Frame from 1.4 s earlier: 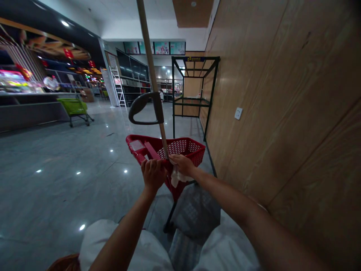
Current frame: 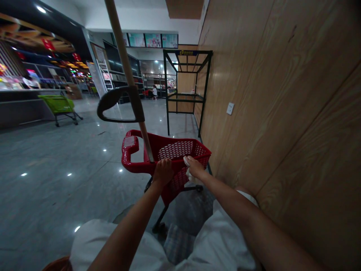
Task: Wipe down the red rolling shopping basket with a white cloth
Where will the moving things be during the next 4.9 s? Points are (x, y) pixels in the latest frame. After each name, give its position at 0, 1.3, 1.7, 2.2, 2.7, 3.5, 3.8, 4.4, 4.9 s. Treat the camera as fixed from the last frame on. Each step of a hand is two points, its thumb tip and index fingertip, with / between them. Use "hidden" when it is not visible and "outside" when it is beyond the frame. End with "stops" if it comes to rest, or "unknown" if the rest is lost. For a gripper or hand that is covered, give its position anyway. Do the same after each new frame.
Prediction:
white cloth: (189, 170) (174, 180) (194, 170) (186, 175) (173, 179) (175, 173) (178, 174) (174, 174) (178, 175)
right hand: (189, 167)/(182, 158) (175, 170)/(167, 161) (194, 166)/(187, 160) (188, 168)/(180, 161) (173, 169)/(165, 158) (177, 168)/(169, 161) (178, 167)/(170, 161) (177, 167)/(168, 160) (180, 166)/(173, 159)

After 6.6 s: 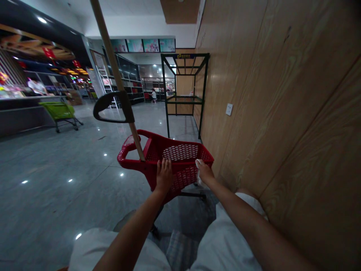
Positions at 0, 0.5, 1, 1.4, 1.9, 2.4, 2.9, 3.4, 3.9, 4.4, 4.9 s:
red rolling shopping basket: (167, 160) (166, 160) (165, 160) (164, 161) (164, 161) (161, 163) (161, 165) (162, 162) (165, 156) (168, 154) (167, 155)
white cloth: (199, 172) (180, 183) (205, 177) (187, 176) (188, 177) (205, 182) (179, 180) (208, 183) (189, 190) (201, 177) (191, 181)
left hand: (172, 172)/(171, 161) (179, 174)/(179, 162) (178, 175)/(178, 162) (175, 176)/(177, 164) (177, 175)/(177, 164) (172, 182)/(173, 168) (173, 182)/(173, 169) (177, 180)/(174, 167) (176, 175)/(174, 165) (183, 184)/(182, 176) (174, 190)/(177, 180)
right hand: (202, 169)/(195, 161) (185, 173)/(178, 163) (205, 171)/(199, 162) (191, 174)/(182, 165) (191, 174)/(185, 165) (210, 180)/(201, 169) (182, 180)/(175, 169) (213, 179)/(206, 168) (192, 188)/(185, 177) (206, 181)/(196, 171) (196, 179)/(187, 172)

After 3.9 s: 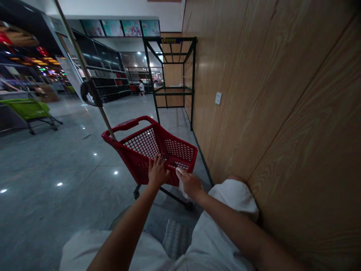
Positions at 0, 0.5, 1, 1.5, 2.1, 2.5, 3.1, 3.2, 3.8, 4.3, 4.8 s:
white cloth: (182, 183) (193, 169) (183, 173) (178, 182) (177, 189) (192, 167) (168, 183) (174, 183) (175, 188) (176, 186) (190, 169)
left hand: (167, 169)/(165, 159) (175, 178)/(174, 170) (166, 184)/(169, 174) (169, 185)/(170, 175) unknown
right hand: (185, 181)/(176, 171) (197, 172)/(188, 163) (188, 171)/(179, 165) (180, 183)/(170, 175) (177, 181)/(169, 174) (196, 169)/(186, 164) (170, 188)/(162, 182) (178, 183)/(168, 179) (175, 183)/(167, 174) (179, 182)/(171, 173) (196, 170)/(186, 162)

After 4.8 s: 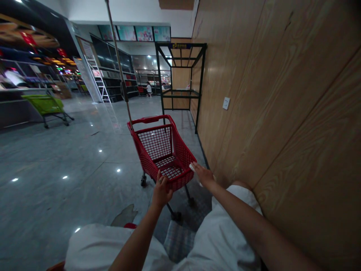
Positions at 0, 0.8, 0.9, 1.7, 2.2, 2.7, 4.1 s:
red rolling shopping basket: (163, 153) (165, 151) (164, 150) (163, 149) (163, 152) (163, 153) (169, 139)
white cloth: (195, 171) (170, 189) (174, 195) (177, 198) (171, 184) (183, 180) (185, 160)
left hand: (169, 189)/(171, 181) (168, 183)/(168, 177) (168, 183)/(168, 178) (169, 185)/(168, 176) (167, 185)/(169, 180) (168, 185)/(169, 181) (167, 167)/(169, 160)
right hand: (201, 172)/(190, 164) (169, 193)/(166, 174) (171, 186)/(168, 173) (156, 175)/(155, 172) (167, 193)/(165, 178) (187, 180)/(182, 172) (187, 160)/(183, 153)

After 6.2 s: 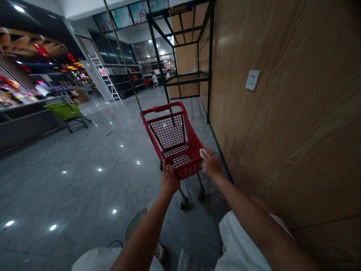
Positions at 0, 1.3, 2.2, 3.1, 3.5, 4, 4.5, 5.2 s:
white cloth: (203, 159) (184, 171) (198, 164) (200, 166) (192, 168) (182, 177) (202, 163) (201, 164)
left hand: (175, 177)/(176, 168) (177, 177)/(181, 169) (176, 178)/(179, 169) (180, 180)/(181, 170) (178, 181)/(180, 172) (181, 179)/(183, 172) (180, 182)/(180, 171) (181, 181)/(180, 171)
right hand: (207, 161)/(199, 151) (190, 174)/(179, 168) (203, 165)/(194, 157) (204, 169)/(196, 158) (198, 173)/(187, 164) (187, 184)/(176, 177) (207, 166)/(198, 156) (202, 167)/(195, 159)

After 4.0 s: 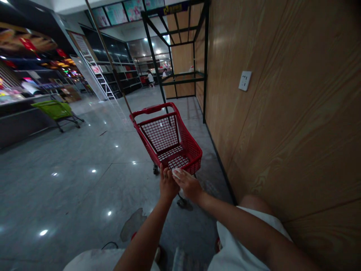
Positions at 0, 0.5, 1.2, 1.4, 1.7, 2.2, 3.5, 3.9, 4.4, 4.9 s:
white cloth: (177, 175) (197, 161) (196, 162) (176, 175) (191, 169) (179, 172) (179, 172) (198, 160) (182, 172) (176, 176)
right hand: (182, 182)/(172, 176) (202, 164)/(193, 155) (197, 166)/(190, 158) (178, 184)/(170, 177) (197, 164)/(189, 156) (179, 181)/(172, 174) (180, 181)/(173, 173) (202, 164)/(193, 155) (187, 177)/(177, 171) (178, 186)/(170, 180)

